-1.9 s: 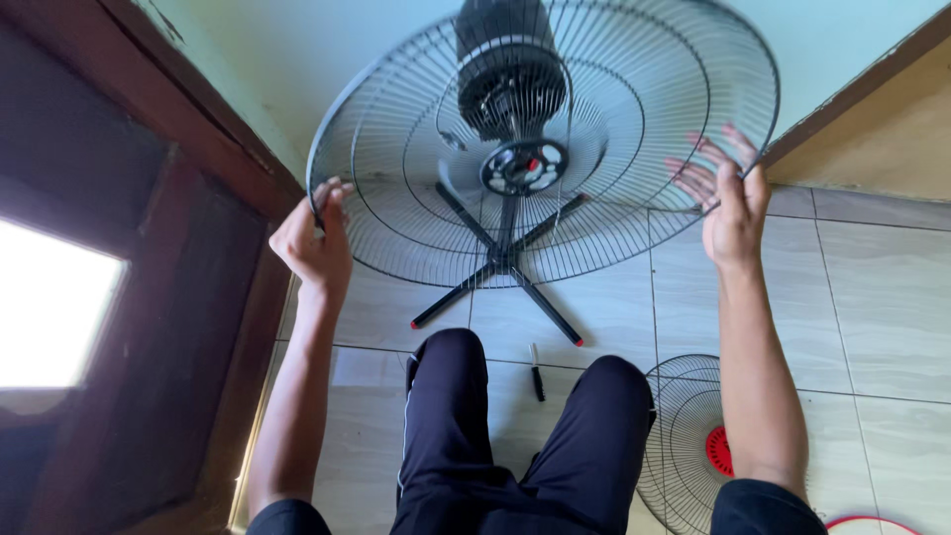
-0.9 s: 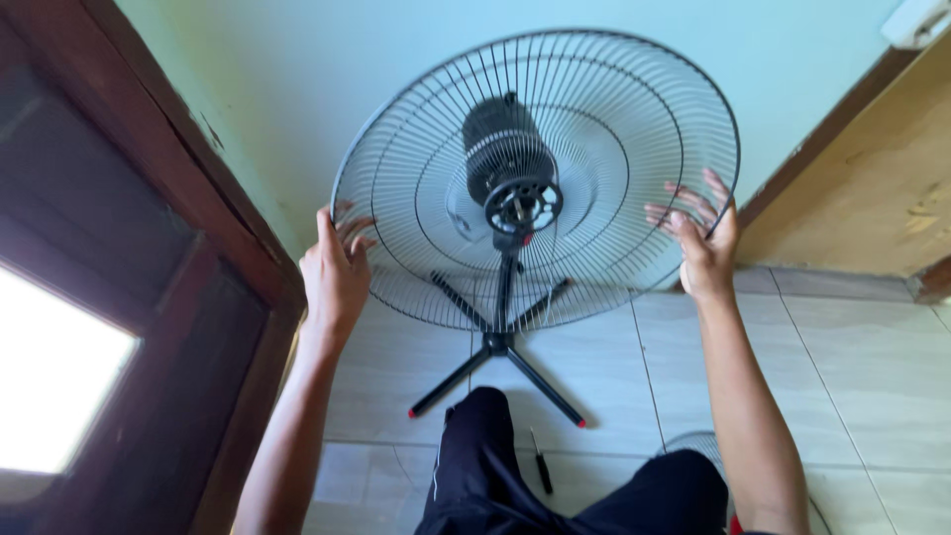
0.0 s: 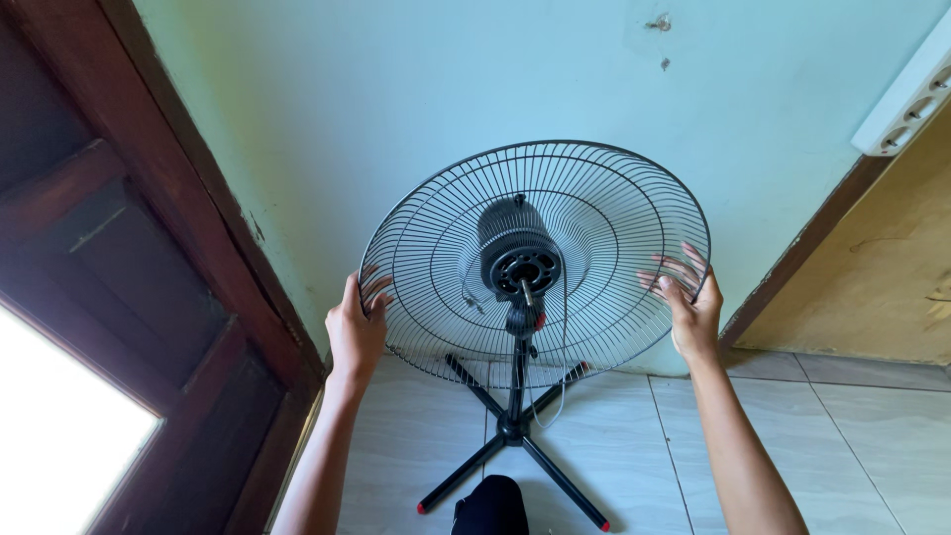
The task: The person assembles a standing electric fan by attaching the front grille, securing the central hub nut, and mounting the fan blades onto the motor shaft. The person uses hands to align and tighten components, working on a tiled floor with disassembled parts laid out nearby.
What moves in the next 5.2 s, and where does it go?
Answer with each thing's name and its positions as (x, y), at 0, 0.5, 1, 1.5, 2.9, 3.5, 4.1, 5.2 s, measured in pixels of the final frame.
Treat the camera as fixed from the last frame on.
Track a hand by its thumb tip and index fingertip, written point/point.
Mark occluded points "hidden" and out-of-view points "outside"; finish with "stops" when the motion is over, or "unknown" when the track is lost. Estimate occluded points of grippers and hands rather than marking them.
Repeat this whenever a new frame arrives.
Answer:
black wire rear fan grille: (532, 265) (528, 263) (527, 261) (529, 258) (535, 263) (534, 266) (537, 267) (490, 294)
left hand: (382, 293)/(372, 273) (381, 293)/(371, 271) (378, 292)/(367, 270) (381, 292)/(370, 271) (385, 297)/(369, 273) (384, 299)/(367, 273) (386, 302)/(367, 279) (460, 454)/(454, 443)
right hand: (664, 278)/(682, 244) (664, 276)/(678, 242) (665, 277)/(680, 244) (668, 277)/(682, 245) (677, 273)/(679, 252) (676, 278)/(680, 258) (678, 280)/(682, 265) (680, 374)/(699, 345)

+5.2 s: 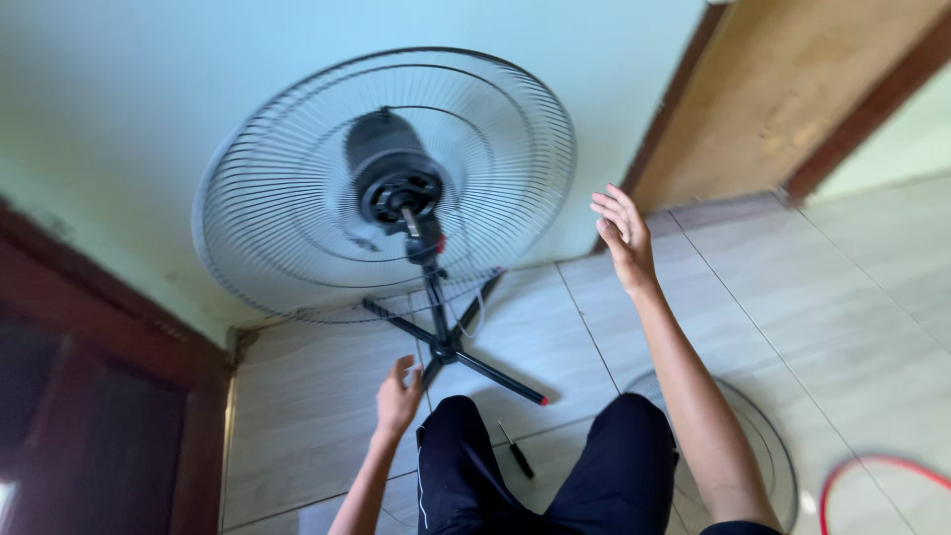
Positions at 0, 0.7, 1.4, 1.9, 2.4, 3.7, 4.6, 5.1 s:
black wire rear fan grille: (389, 186) (389, 186) (389, 186) (389, 186) (389, 186) (389, 186) (417, 133) (420, 132)
white plastic hub nut: hidden hidden outside outside outside (417, 265) (397, 172) (394, 164)
left hand: (419, 365)/(410, 358) (685, 407)/(696, 396) outside outside (755, 488)/(759, 490) (357, 324)/(367, 308) (258, 250)/(220, 229) (255, 238)/(239, 211)
right hand: (600, 220)/(610, 188) (834, 480)/(849, 462) outside outside outside/(805, 531) (430, 271)/(412, 249) (372, 188)/(395, 156) (371, 178)/(391, 146)

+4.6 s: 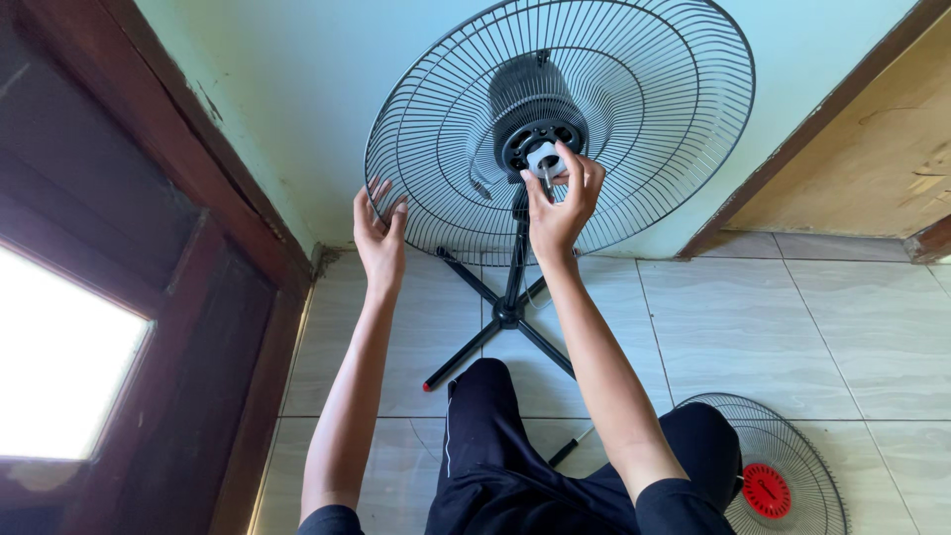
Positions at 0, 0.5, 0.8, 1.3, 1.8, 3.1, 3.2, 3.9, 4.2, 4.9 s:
black wire rear fan grille: (554, 125) (555, 121) (550, 123) (550, 123) (553, 126) (552, 130) (552, 134) (555, 142) (550, 144) (541, 143)
white plastic hub nut: (547, 160) (542, 151) (538, 152) (539, 151) (541, 154) (540, 154) (543, 158) (539, 171) stops
left hand: (401, 204)/(373, 178) (398, 192)/(392, 165) (397, 196)/(391, 166) (397, 196)/(392, 168) (395, 197)/(391, 168) (395, 190)/(393, 164) (397, 190)/(395, 165) (403, 185)/(398, 164) (397, 180)/(394, 164) (392, 187)/(389, 173)
right hand: (522, 171)/(557, 145) (518, 161)/(550, 134) (516, 161)/(547, 133) (526, 165)/(533, 137) (528, 166)/(554, 130) (548, 174)/(544, 138) (540, 177)/(545, 137) (518, 168)/(555, 136) (516, 178)/(551, 139) (515, 179)/(552, 151)

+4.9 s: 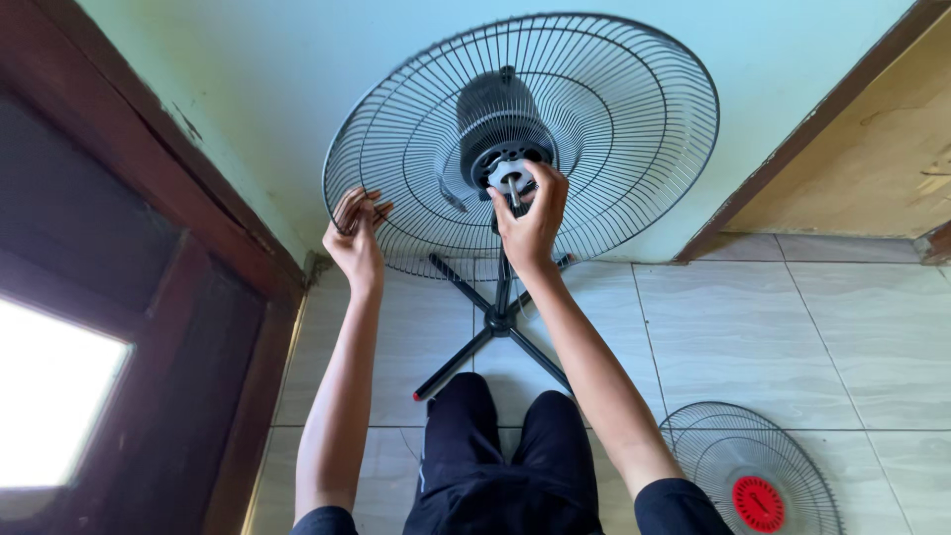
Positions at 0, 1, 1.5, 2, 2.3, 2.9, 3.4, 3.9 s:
right hand: (488, 190)/(524, 161) (493, 191)/(512, 154) (490, 187)/(512, 150) (581, 199)/(622, 174) (673, 148)/(690, 130) (682, 142)/(683, 133) stops

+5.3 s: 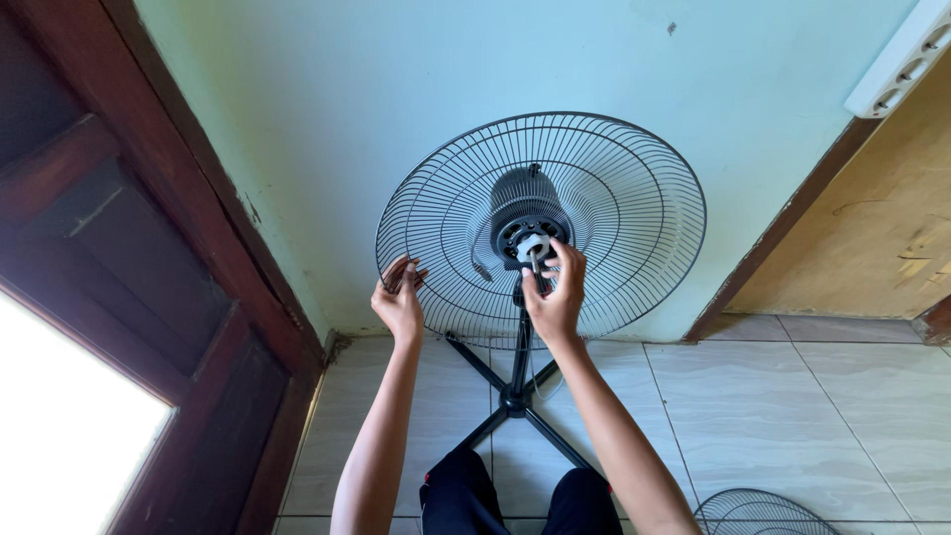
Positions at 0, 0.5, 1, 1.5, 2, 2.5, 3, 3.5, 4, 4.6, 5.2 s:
right hand: (528, 271)/(553, 243) (514, 261)/(535, 238) (517, 264)/(535, 242) (516, 264)/(541, 241) (519, 267)/(536, 243) (513, 257)/(529, 235) (523, 264)/(528, 240) (517, 265)/(538, 245) (529, 266)/(532, 240) (513, 262)/(529, 241) (517, 267)/(516, 243)

